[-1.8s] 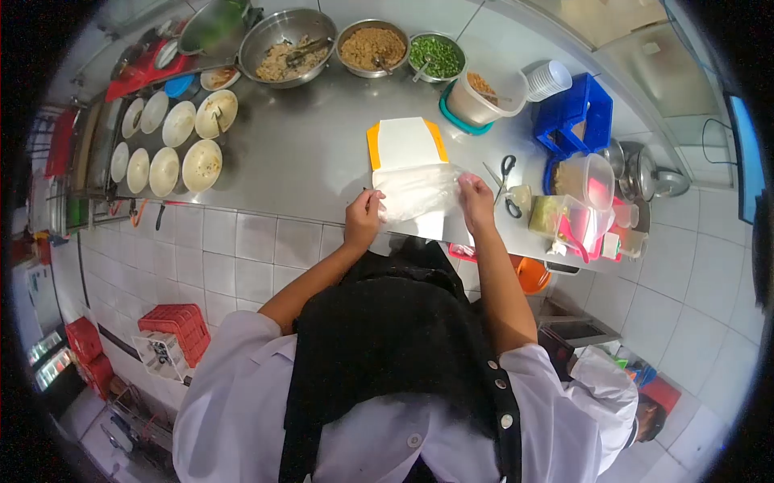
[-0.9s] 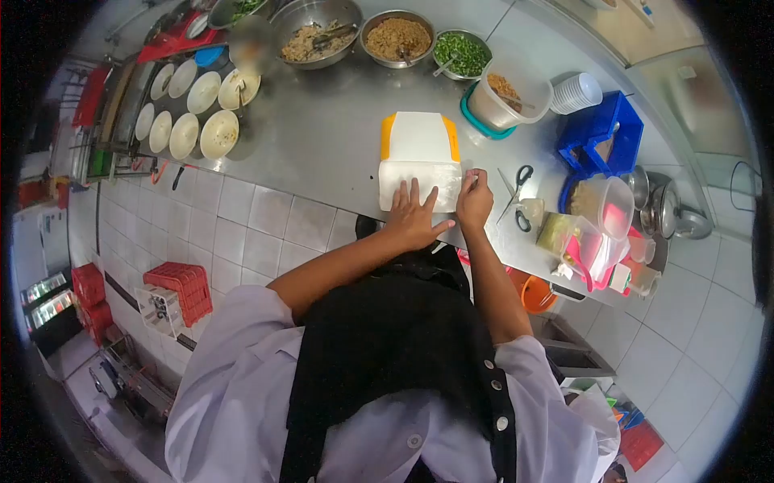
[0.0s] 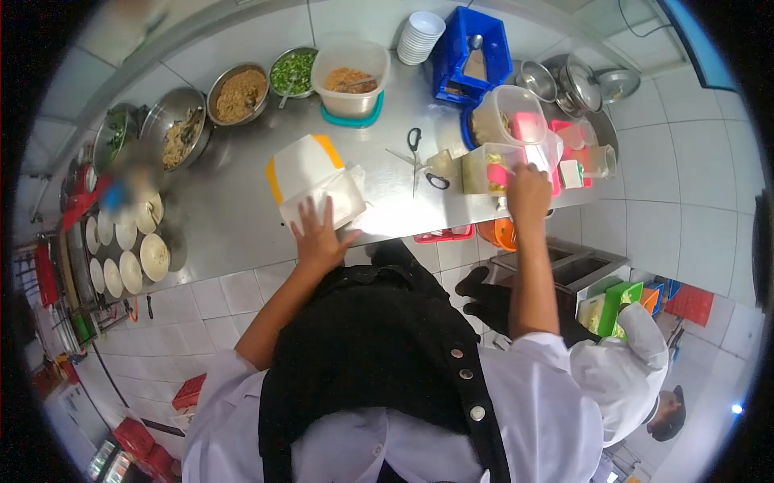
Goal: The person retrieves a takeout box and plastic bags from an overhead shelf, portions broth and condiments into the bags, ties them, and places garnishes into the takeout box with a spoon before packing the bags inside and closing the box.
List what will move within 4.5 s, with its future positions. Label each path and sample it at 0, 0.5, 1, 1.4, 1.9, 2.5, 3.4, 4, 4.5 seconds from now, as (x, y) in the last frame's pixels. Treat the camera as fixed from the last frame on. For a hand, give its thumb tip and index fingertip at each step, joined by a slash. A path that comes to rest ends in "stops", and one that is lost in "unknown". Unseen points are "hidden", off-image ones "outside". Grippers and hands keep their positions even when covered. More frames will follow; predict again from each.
clear plastic liner sheet: (329, 203) (346, 197) stops
left hand: (353, 231)/(323, 198) (299, 216)/(292, 213) (306, 216)/(303, 216) stops
right hand: (508, 176)/(511, 175) (526, 178)/(527, 182) (510, 179)/(509, 175) (558, 151)/(563, 140) unknown

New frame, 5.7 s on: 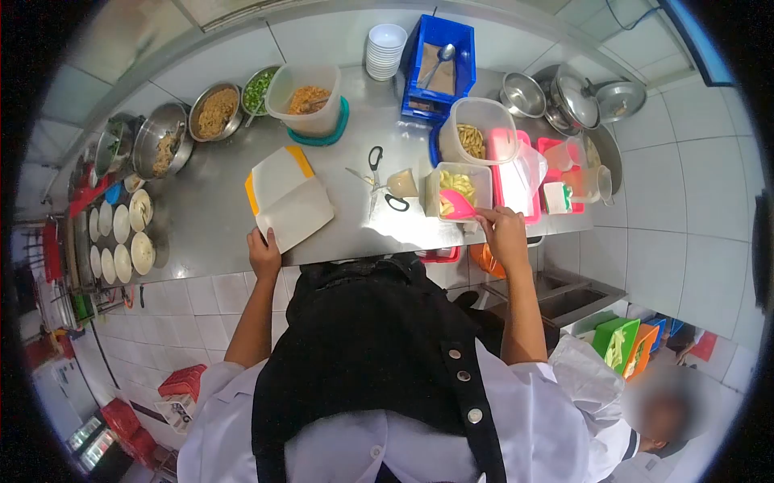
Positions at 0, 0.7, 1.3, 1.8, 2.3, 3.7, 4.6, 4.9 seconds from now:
pink plastic spoon: (463, 208) (466, 208) (391, 204) (289, 231) (326, 186) (470, 130) (479, 133) (489, 131)
right hand: (479, 219)/(480, 213) (484, 220)/(483, 212) (422, 216)/(416, 207) (319, 237)/(302, 221) (367, 202)/(357, 184) (481, 139)/(483, 144) (489, 143)/(494, 151) (502, 149)/(501, 151)

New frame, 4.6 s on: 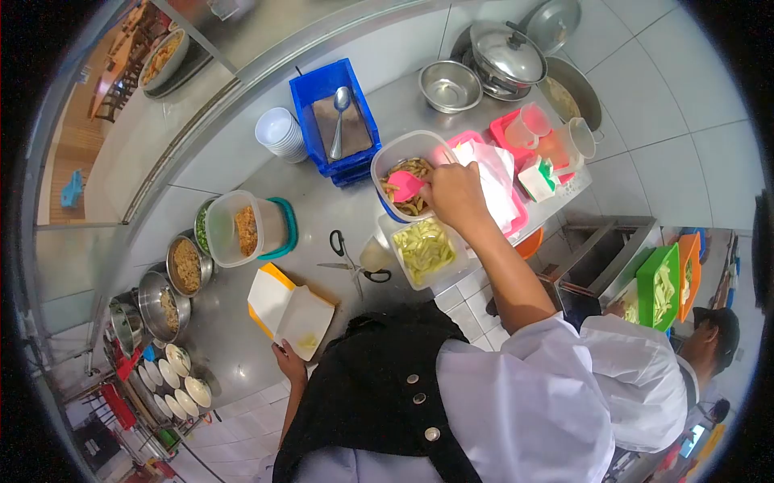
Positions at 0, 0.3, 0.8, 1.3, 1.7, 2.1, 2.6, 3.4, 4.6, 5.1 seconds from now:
pink plastic spoon: (410, 185) (416, 183) (409, 183) (422, 168) (353, 273) (310, 332) (444, 254) hidden hidden hidden
left hand: (281, 341)/(279, 338) (282, 341)/(279, 338) (278, 341)/(278, 339) (276, 344)/(276, 340) (293, 373)/(303, 377) (317, 382)/(322, 385) (334, 395)/(334, 396) (357, 454)/(368, 446) (382, 459)/(392, 447) (362, 465)/(366, 464)
right hand: (427, 188)/(438, 191) (440, 194)/(442, 194) (430, 206)/(428, 192) (447, 192)/(444, 179) (375, 304)/(363, 292) (330, 353)/(313, 344) (452, 275)/(461, 260) (291, 378)/(291, 375) (258, 363)/(256, 356) (254, 357)/(254, 352)

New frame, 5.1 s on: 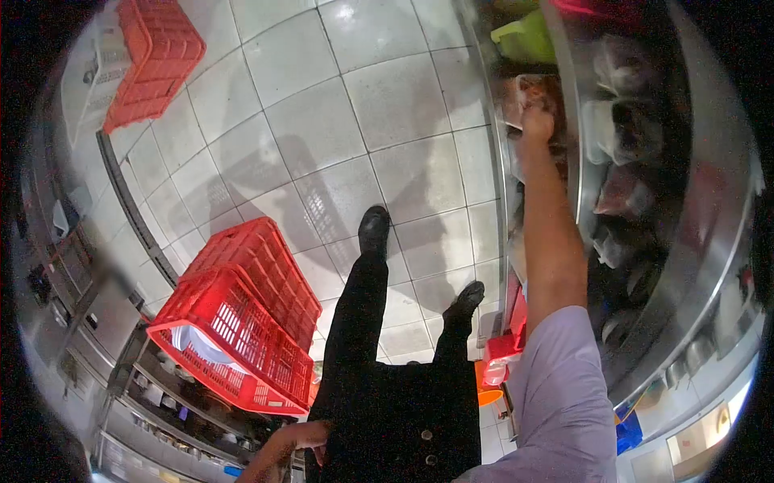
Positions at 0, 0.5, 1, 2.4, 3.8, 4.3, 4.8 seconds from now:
small tied bag of broth: (586, 437) (586, 437) (586, 437) (586, 437) (591, 439) (604, 469) (619, 441)
red sauce packets: (532, 97) (551, 460) (585, 468) (594, 439) (598, 434) stops
left hand: (332, 449)/(335, 449) outside/(547, 482) (612, 462)/(613, 461) (590, 456)/(605, 436) (610, 450)/(622, 441) (610, 428)/(602, 424) (603, 441)/(603, 433)
right hand: (526, 100)/(532, 107) (556, 471)/(553, 465) (587, 476)/(591, 468) (591, 449)/(595, 440) (591, 442)/(589, 441) (604, 472)/(608, 470) (618, 446)/(621, 442)

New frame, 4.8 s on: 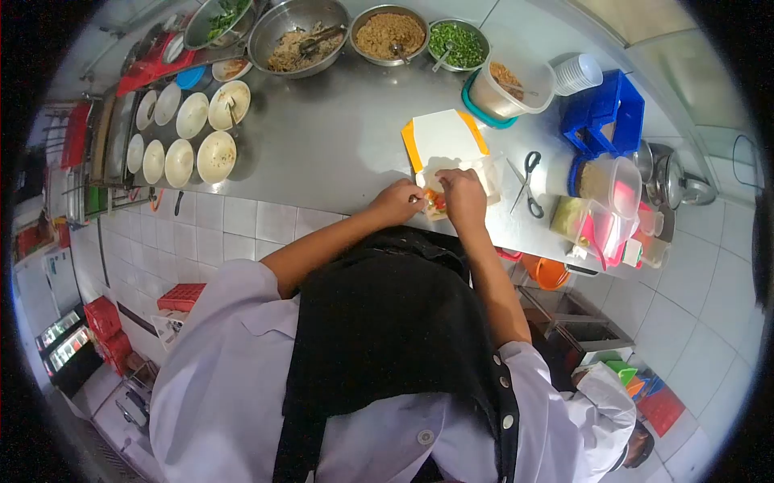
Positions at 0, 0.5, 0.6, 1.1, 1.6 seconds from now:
clear plastic liner sheet: (466, 181) (457, 188) (464, 187) (463, 187) (451, 192)
left hand: (425, 203)/(418, 200) (427, 190)/(414, 173) (426, 186)/(415, 165) (423, 200)/(443, 185) (370, 248)/(369, 236)
right hand: (444, 183)/(441, 177) (468, 173)/(484, 164) (492, 173)/(510, 166) (421, 220)/(425, 215) (412, 264)/(413, 261)

